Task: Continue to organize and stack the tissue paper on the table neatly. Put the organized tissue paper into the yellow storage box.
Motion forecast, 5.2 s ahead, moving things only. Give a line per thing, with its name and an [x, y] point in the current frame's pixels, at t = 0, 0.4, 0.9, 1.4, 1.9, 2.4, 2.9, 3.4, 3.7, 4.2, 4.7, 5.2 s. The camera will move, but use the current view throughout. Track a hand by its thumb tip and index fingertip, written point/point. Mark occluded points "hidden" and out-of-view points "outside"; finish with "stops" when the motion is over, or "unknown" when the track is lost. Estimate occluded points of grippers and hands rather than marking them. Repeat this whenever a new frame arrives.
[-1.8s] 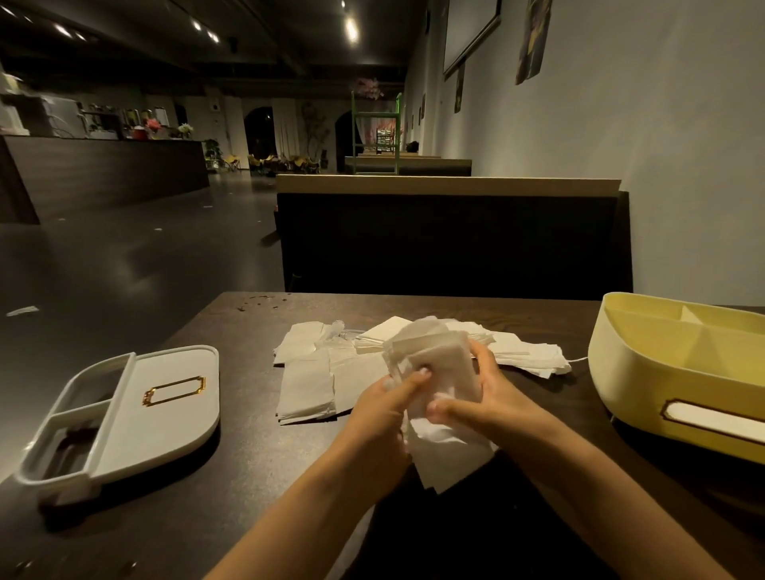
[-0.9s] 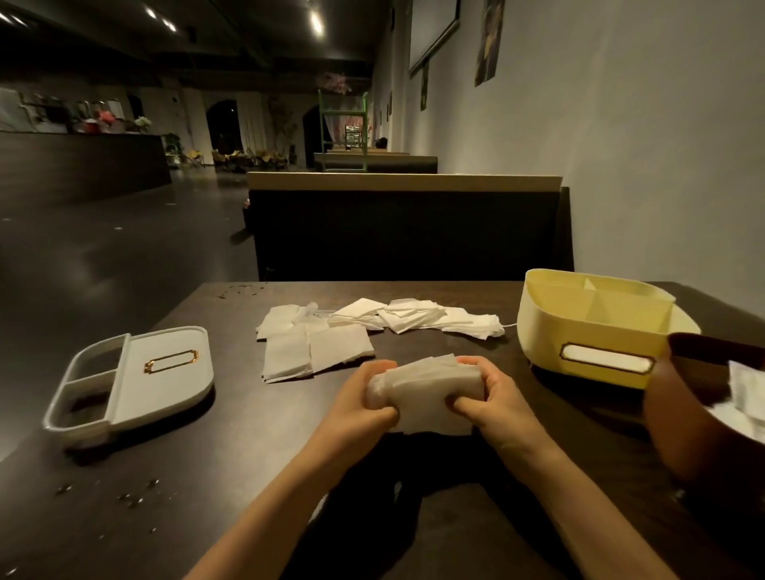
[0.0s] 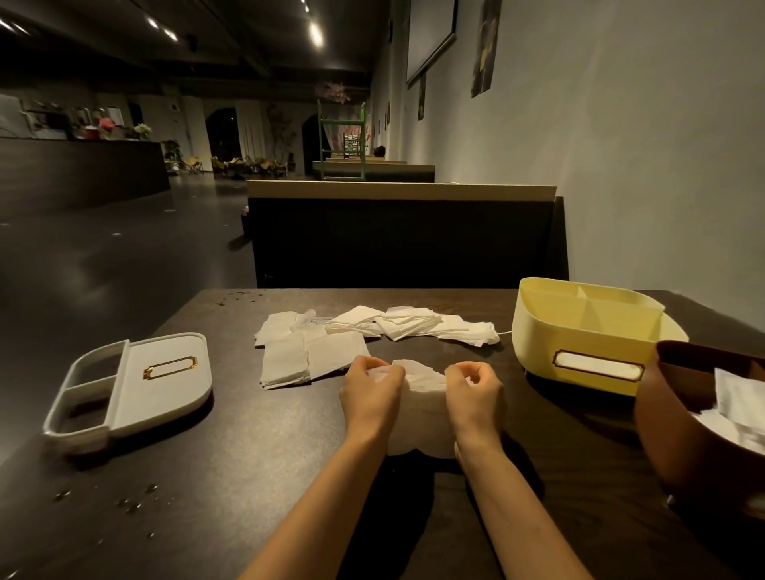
stack of white tissues: [418, 404] [421, 406] [425, 407] [423, 393] [425, 400] [421, 398] [420, 399] [422, 408] [433, 408] [467, 370] [578, 291] [600, 331]
left hand: [394, 361]/[391, 360] [394, 361]/[403, 359] [420, 412]/[414, 375] [408, 396]/[409, 362] [407, 417]/[407, 347] [413, 381]/[411, 356] [397, 354]/[401, 361] [434, 367]/[418, 371] [434, 404]/[437, 387] [457, 362]/[459, 370] [563, 286]/[547, 296] [559, 323]/[553, 335]
right hand: [451, 365]/[451, 366] [452, 349]/[448, 381] [419, 354]/[432, 364] [434, 410]/[440, 350] [441, 413]/[433, 377] [436, 371]/[444, 361] [443, 348]/[444, 364] [467, 340]/[446, 377] [467, 339]/[459, 382] [484, 372]/[481, 371] [588, 289]/[599, 295] [614, 337]/[619, 330]

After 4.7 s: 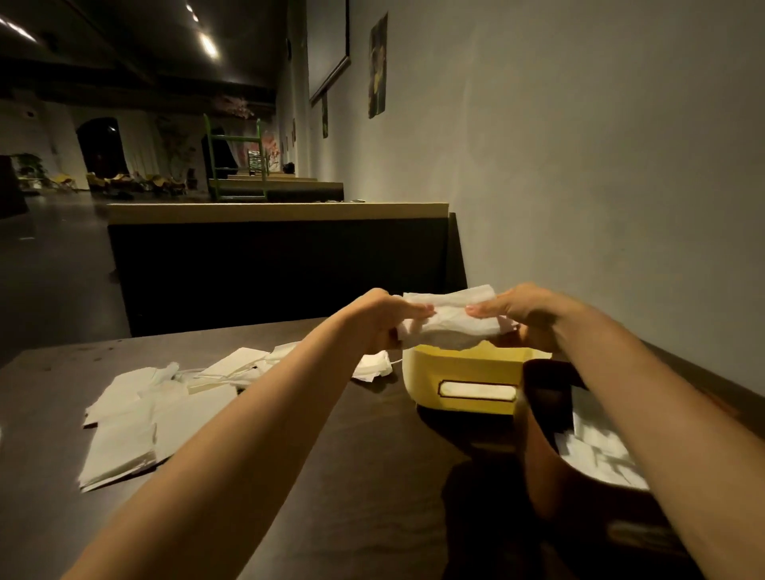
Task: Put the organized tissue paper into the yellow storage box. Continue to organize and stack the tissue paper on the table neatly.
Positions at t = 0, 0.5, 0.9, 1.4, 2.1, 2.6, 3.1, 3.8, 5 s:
stack of white tissues: [452, 318] [482, 350] [477, 362] [469, 353] [469, 353] hidden hidden hidden hidden
stack of white tissues: [126, 440] [126, 440] [126, 440] [126, 440] [126, 440] [126, 440] [143, 430] [141, 417] [92, 417]
left hand: [438, 314]/[426, 324] [446, 346]/[441, 359] [445, 348]/[437, 343] [426, 308]/[429, 309] [145, 393]/[163, 387] [82, 389]/[97, 381] [100, 400]/[111, 391] [105, 402]/[117, 390] [94, 401]/[104, 399]
right hand: [462, 314]/[475, 317] [495, 356]/[500, 345] [490, 356]/[496, 353] [463, 310]/[467, 312] [238, 420]/[245, 395] [199, 429]/[195, 415] [204, 413]/[202, 422] [206, 404]/[196, 402] [194, 399]/[197, 392]

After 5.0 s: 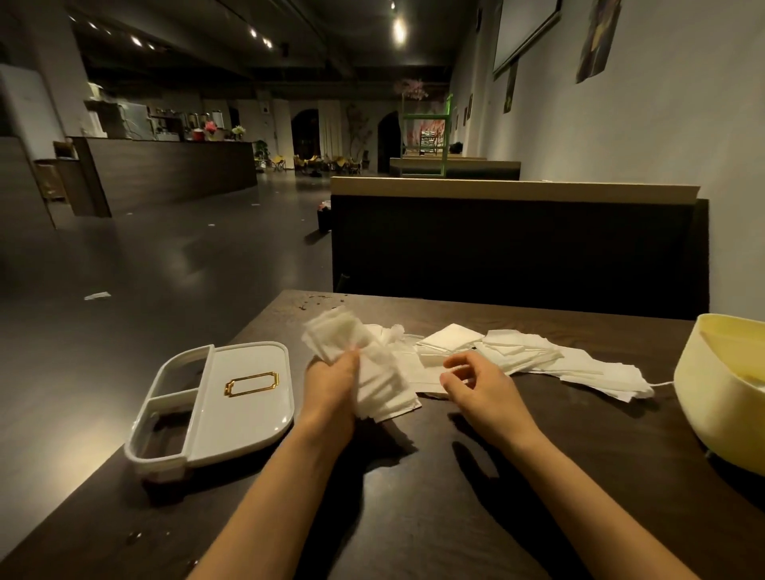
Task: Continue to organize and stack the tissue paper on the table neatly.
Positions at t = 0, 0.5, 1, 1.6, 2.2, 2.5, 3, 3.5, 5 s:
stack of white tissues: [362, 365] [330, 362] [323, 357] [330, 359] [336, 361] [337, 363] [377, 387] [388, 380] [348, 367]
left hand: [362, 350]/[367, 350] [332, 360]/[323, 346] [331, 351]/[327, 338] [337, 349]/[332, 338] [343, 352]/[340, 346] [345, 355]/[346, 348] [377, 361]/[392, 360] [385, 355]/[403, 358] [353, 344]/[344, 345]
right hand: [440, 370]/[440, 364] [388, 394]/[390, 337] [377, 376]/[393, 361] [411, 378]/[432, 371] [408, 397]/[427, 378] [396, 381]/[413, 378] [428, 326]/[415, 319] [417, 359]/[418, 368] [437, 378]/[428, 330]

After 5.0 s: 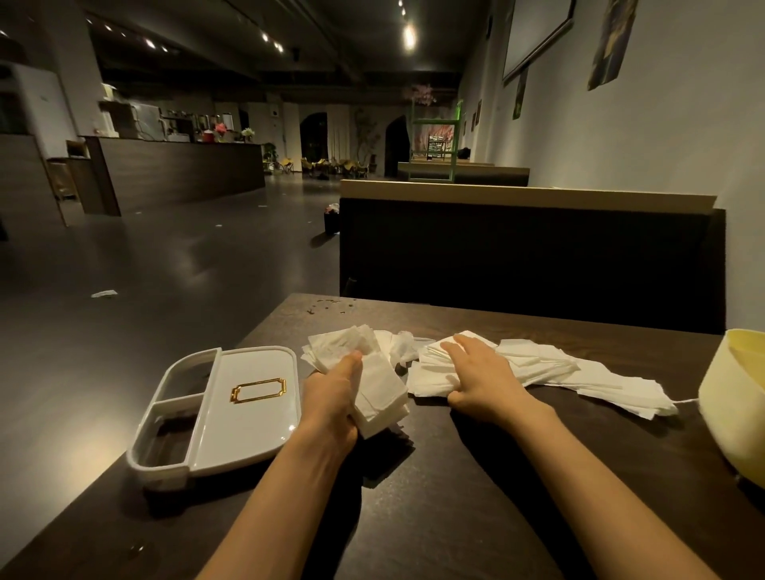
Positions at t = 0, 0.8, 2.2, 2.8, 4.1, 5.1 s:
stack of white tissues: [361, 377] [372, 382] [425, 392] [422, 394] [412, 383] [559, 481]
left hand: [365, 352]/[356, 353] [379, 360]/[378, 365] [442, 396]/[450, 379] [402, 353]/[432, 364] [428, 368]/[436, 370] [551, 430]/[532, 437]
right hand: [449, 388]/[441, 338] [464, 353]/[456, 351] [471, 343]/[468, 343] [438, 370]/[439, 357] [413, 377]/[434, 359] [582, 453]/[589, 424]

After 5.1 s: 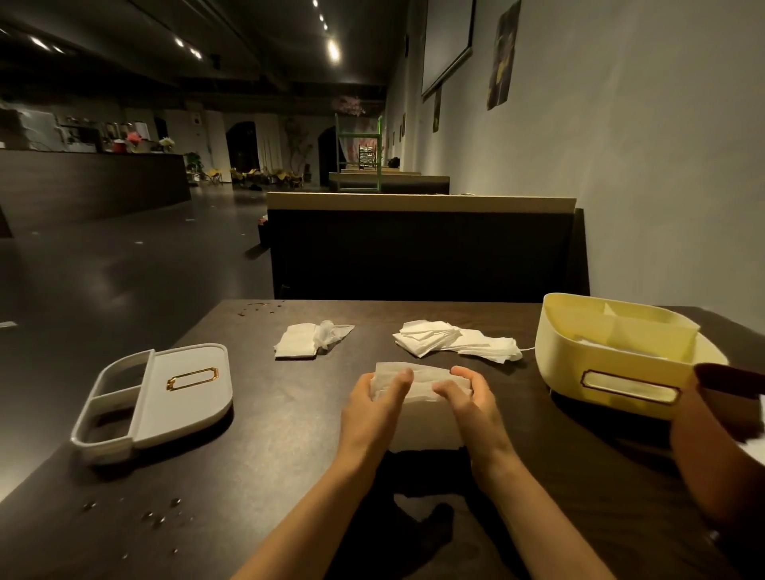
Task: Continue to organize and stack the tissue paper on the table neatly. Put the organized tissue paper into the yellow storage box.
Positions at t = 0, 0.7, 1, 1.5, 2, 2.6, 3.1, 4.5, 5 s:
stack of white tissues: [418, 401] [418, 413] [414, 414] [424, 416] [428, 412] [423, 413] [453, 388] [612, 363] [600, 366]
left hand: [409, 366]/[399, 374] [390, 354]/[395, 380] [387, 369]/[406, 372] [417, 421]/[408, 389] [435, 397]/[419, 380] [448, 430]/[426, 379] [455, 383]/[457, 371] [600, 332]/[585, 327] [599, 334]/[599, 336]
right hand: [429, 378]/[444, 364] [443, 358]/[440, 373] [451, 358]/[446, 387] [438, 376]/[438, 369] [445, 366]/[447, 370] [463, 354]/[455, 386] [474, 386]/[480, 370] [650, 352]/[653, 349] [635, 348]/[624, 347]

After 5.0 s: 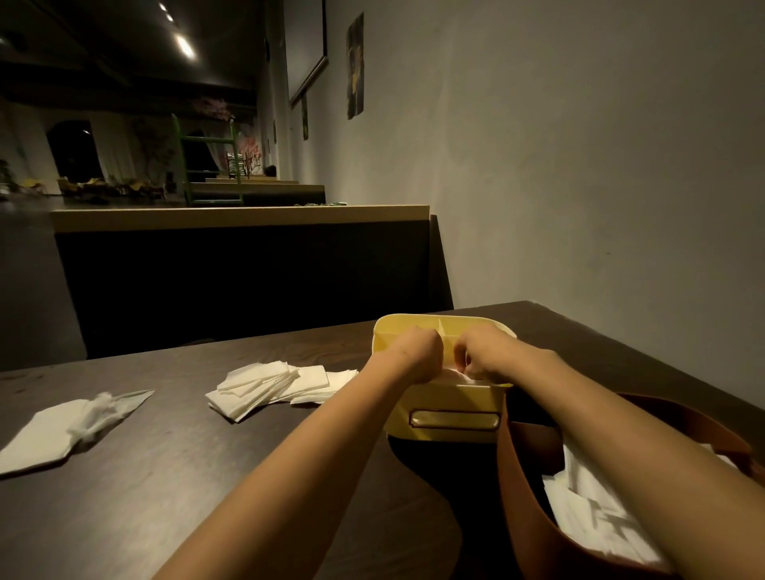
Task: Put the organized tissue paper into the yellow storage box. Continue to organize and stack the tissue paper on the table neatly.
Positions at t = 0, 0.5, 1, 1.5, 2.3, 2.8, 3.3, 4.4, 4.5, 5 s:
stack of white tissues: [452, 377] [457, 364] [463, 352] stops
bunch of crumpled white tissues: [66, 428] [66, 428] [66, 428] [66, 428] [86, 425] [199, 403] [177, 387] [82, 462] [94, 463] [63, 462]
left hand: [433, 356]/[434, 357] [421, 330]/[430, 333] [180, 421]/[195, 408] outside/[12, 457] outside outside/[15, 462] [45, 464]/[58, 454] [72, 461]/[94, 451] [78, 463]/[99, 451] [49, 460]/[57, 452]
right hand: [465, 366]/[457, 365] [460, 337]/[453, 337] [260, 383]/[261, 379] [117, 434]/[141, 404] [61, 445]/[81, 439] [217, 409]/[224, 401] [189, 387]/[187, 389] [64, 446]/[87, 456] [85, 452]/[107, 447] [125, 410]/[138, 387]

